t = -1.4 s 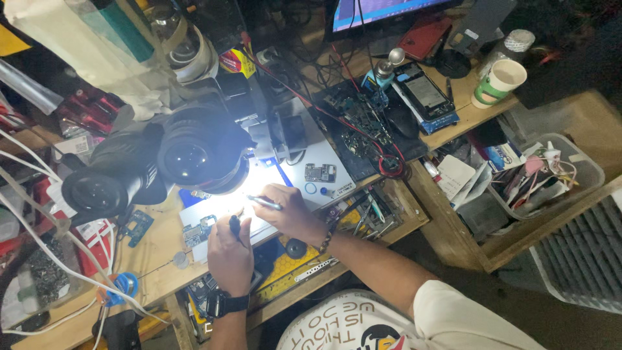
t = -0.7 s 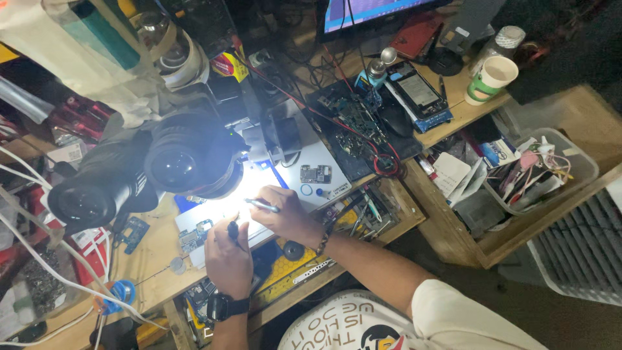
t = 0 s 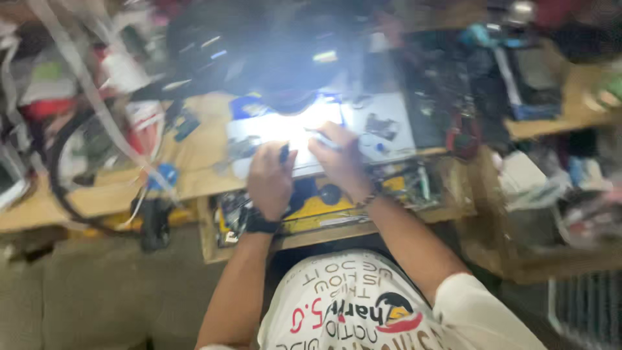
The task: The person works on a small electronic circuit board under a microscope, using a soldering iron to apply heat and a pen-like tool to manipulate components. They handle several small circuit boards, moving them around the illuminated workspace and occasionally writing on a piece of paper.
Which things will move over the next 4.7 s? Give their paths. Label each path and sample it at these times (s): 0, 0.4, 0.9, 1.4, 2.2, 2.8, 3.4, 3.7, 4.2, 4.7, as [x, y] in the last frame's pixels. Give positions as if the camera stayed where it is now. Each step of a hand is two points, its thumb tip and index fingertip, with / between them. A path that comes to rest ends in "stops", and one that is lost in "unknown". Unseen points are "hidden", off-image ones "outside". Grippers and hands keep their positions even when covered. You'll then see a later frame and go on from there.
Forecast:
small black handheld tool: [284, 153] [283, 161] [275, 159] [268, 146] [277, 146] [273, 145] [272, 145] [271, 143] stops
left hand: [294, 153]/[282, 146] [290, 159]/[279, 148] [293, 157]/[272, 146] [292, 150]/[267, 140] [299, 149]/[275, 138] [300, 148]/[272, 137] [299, 147]/[271, 136] stops

